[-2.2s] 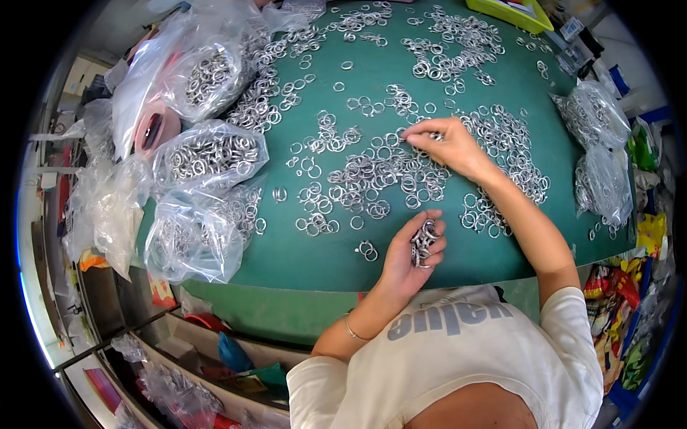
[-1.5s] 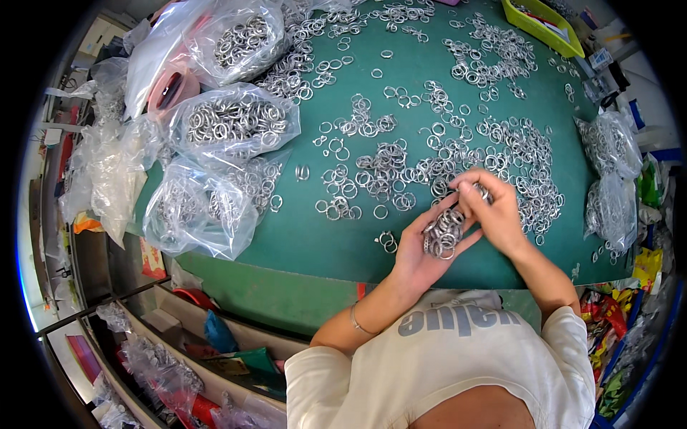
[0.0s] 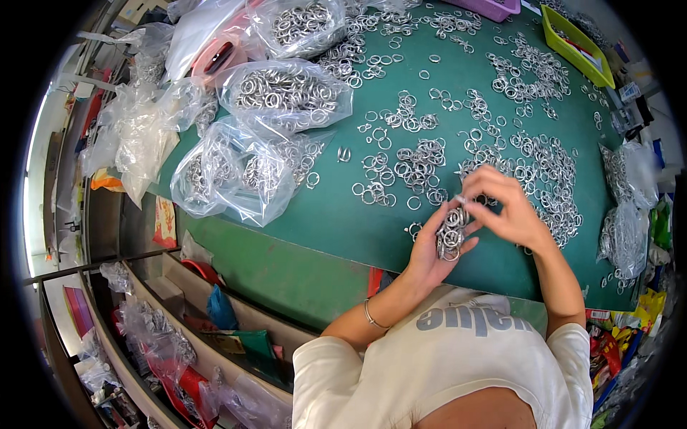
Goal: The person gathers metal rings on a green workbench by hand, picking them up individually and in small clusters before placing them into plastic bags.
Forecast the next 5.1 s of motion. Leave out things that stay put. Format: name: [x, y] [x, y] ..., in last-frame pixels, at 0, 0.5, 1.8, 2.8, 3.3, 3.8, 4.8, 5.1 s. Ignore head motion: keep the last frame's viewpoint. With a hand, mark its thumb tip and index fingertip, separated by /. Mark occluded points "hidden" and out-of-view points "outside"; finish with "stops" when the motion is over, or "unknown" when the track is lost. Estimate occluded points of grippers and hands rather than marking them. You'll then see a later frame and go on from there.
handful of silver metal rings: [452, 233] [449, 243] [308, 166] hidden hidden hidden hidden hidden
silver metal ring: hidden hidden hidden hidden [370, 178] [276, 98] hidden hidden
left hand: [446, 201]/[462, 194] [441, 211]/[458, 210] [290, 132]/[301, 126] [352, 163]/[350, 141] [362, 173]/[368, 168] [289, 112]/[286, 97] [454, 202]/[470, 189] [432, 169]/[437, 158]
right hand: [466, 209]/[470, 199] [428, 169]/[422, 157] [445, 225]/[437, 194] [418, 197]/[412, 175] [452, 206]/[447, 186] [466, 222]/[460, 193] [512, 225]/[523, 213] [538, 197]/[539, 188]

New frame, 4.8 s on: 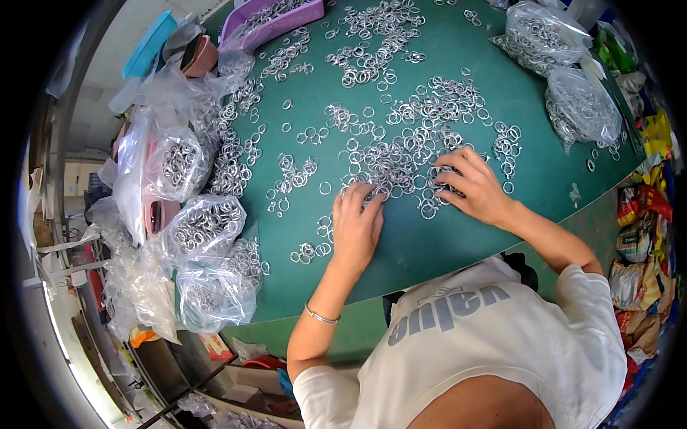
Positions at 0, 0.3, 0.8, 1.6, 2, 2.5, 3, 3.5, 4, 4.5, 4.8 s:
thick silver metal ring: hidden [455, 143] [458, 108] hidden hidden [447, 134] [423, 209] hidden hidden hidden hidden
small stack of silver rings: hidden hidden hidden hidden hidden hidden hidden hidden [383, 230] [401, 229] [395, 226]
left hand: [378, 212]/[381, 194] [338, 203]/[334, 193] [357, 186]/[351, 163] [343, 185]/[340, 169] [340, 201]/[341, 172] [322, 198]/[318, 170] [391, 234]/[393, 221] [377, 243]/[372, 227] [379, 236]/[379, 216] [390, 229]/[401, 216] [386, 230]/[394, 215]
right hand: [445, 193]/[446, 177] [448, 152]/[443, 143] [462, 98]/[450, 99] [433, 215]/[436, 208] [441, 138]/[442, 132] [450, 125]/[450, 139] [429, 212]/[430, 207] [444, 203]/[435, 185] [467, 159]/[471, 149] [460, 176]/[464, 174] [461, 189]/[464, 183]

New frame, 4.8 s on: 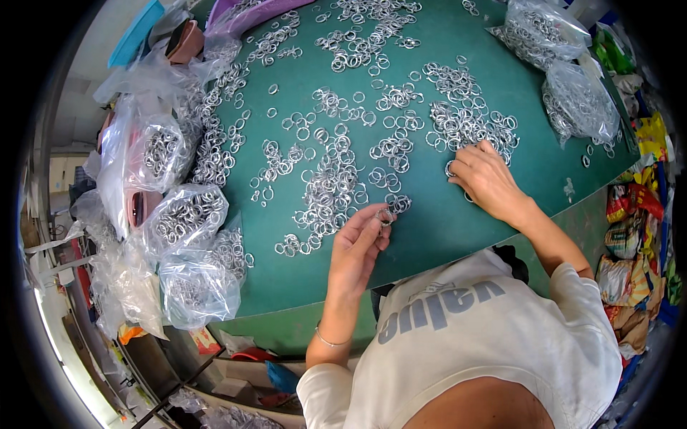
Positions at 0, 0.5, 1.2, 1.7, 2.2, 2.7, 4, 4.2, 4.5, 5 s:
small stack of silver rings: [384, 217] [384, 216] [401, 200] [401, 192] [402, 189] [405, 189] [394, 191] [392, 194] [406, 189] [441, 159]
left hand: [375, 221]/[384, 205] [375, 221]/[383, 203] [397, 208]/[397, 187] [400, 203]/[396, 181] [400, 194]/[401, 176] [404, 195]/[404, 176] [392, 191]/[389, 176] [394, 193]/[393, 179] [405, 190]/[403, 175] [441, 160]/[444, 147]
right hand: [453, 179]/[457, 172] [431, 145]/[438, 140] [414, 183]/[414, 182] [411, 200]/[415, 190] [414, 204]/[411, 193] [425, 207]/[420, 200] [443, 181]/[441, 180] [469, 142]/[465, 132] [483, 100]/[487, 96] [501, 102]/[500, 97]

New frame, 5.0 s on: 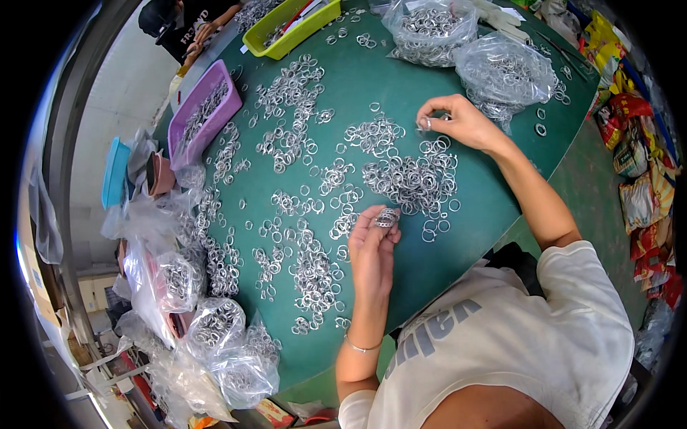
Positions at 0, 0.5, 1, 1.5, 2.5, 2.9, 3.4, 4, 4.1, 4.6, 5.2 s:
small stack of silver rings: [385, 219] [374, 216] [372, 218] [372, 217] [339, 217] [342, 216] [348, 213] [360, 206] [361, 203] [353, 202] [366, 190]
small stack of thick silver rings: [425, 124] [425, 150] [445, 124] [457, 140] [402, 179] [407, 148] [409, 133] [376, 204] [376, 201] [306, 234] [162, 268]
left hand: [385, 221]/[384, 207] [373, 220]/[369, 204] [369, 222]/[366, 206] [369, 223]/[366, 204] [339, 226]/[332, 208] [339, 220]/[335, 206] [347, 220]/[342, 202] [359, 207]/[353, 194] [363, 205]/[357, 193] [356, 198]/[347, 193] [370, 190]/[359, 183]
right hand: [425, 129]/[423, 123] [430, 152]/[430, 146] [451, 128]/[443, 122] [458, 144]/[454, 137] [408, 186]/[397, 181] [412, 146]/[397, 141] [409, 135]/[403, 139] [375, 205]/[369, 202] [376, 205]/[370, 201] [309, 234]/[304, 232] [160, 268]/[156, 255]

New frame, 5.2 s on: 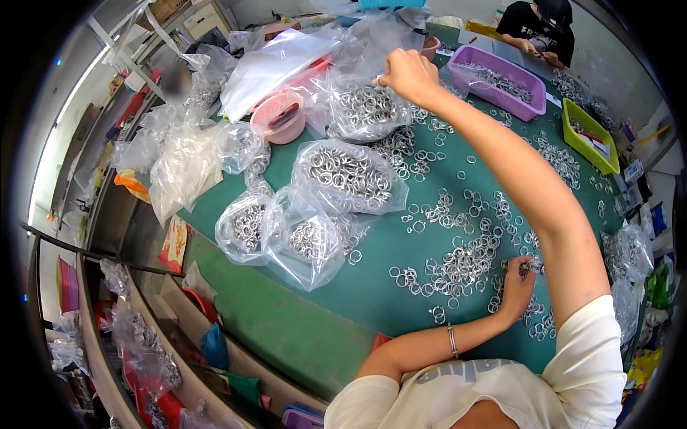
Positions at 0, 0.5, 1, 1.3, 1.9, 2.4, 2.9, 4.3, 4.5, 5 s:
small stack of silver rings: [529, 266] [528, 264] [508, 222] [444, 229] [261, 181] hidden hidden hidden hidden hidden
single silver metal ring: hidden hidden hidden hidden hidden hidden [409, 245] [403, 245] [446, 274] [414, 289]
left hand: [533, 270]/[530, 258] [534, 265]/[530, 256] [511, 226]/[506, 216] [439, 231]/[437, 224] [254, 184]/[260, 182] [213, 136]/[210, 124] [415, 216]/[429, 213] [404, 226]/[403, 205] [437, 249]/[456, 236] [417, 284]/[414, 264]
right hand: [382, 78]/[392, 70] [395, 104]/[400, 110] [547, 254]/[540, 260] [537, 286]/[531, 290] [527, 288]/[523, 292] [519, 289]/[515, 294] [519, 294]/[510, 277] [507, 306]/[503, 298] [506, 302]/[502, 293] [485, 304]/[492, 264]

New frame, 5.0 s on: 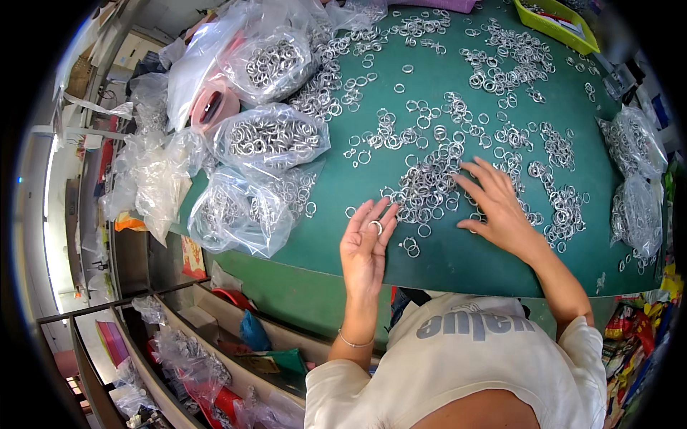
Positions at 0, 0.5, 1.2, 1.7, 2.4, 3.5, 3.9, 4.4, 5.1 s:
single silver metal ring: [375, 227] [335, 229] [338, 215] hidden hidden hidden [396, 134] [391, 139] hidden
small cluster of silver rings: hidden hidden hidden hidden [464, 186] [465, 105] [433, 128] [434, 130] [471, 128]
left hand: [374, 222]/[369, 201] [346, 223]/[340, 209] [341, 216]/[342, 203] [366, 219]/[365, 216] [395, 217]/[397, 209] [413, 152]/[411, 137] [397, 137]/[400, 122] [397, 142]/[400, 131] [393, 155]/[401, 139]
right hand: [465, 225]/[456, 177] [471, 194]/[468, 176] [451, 219]/[444, 195] [410, 225]/[406, 210] [464, 193]/[445, 188] [465, 99]/[452, 95] [409, 136]/[410, 130] [432, 130]/[425, 132] [457, 133]/[464, 129]

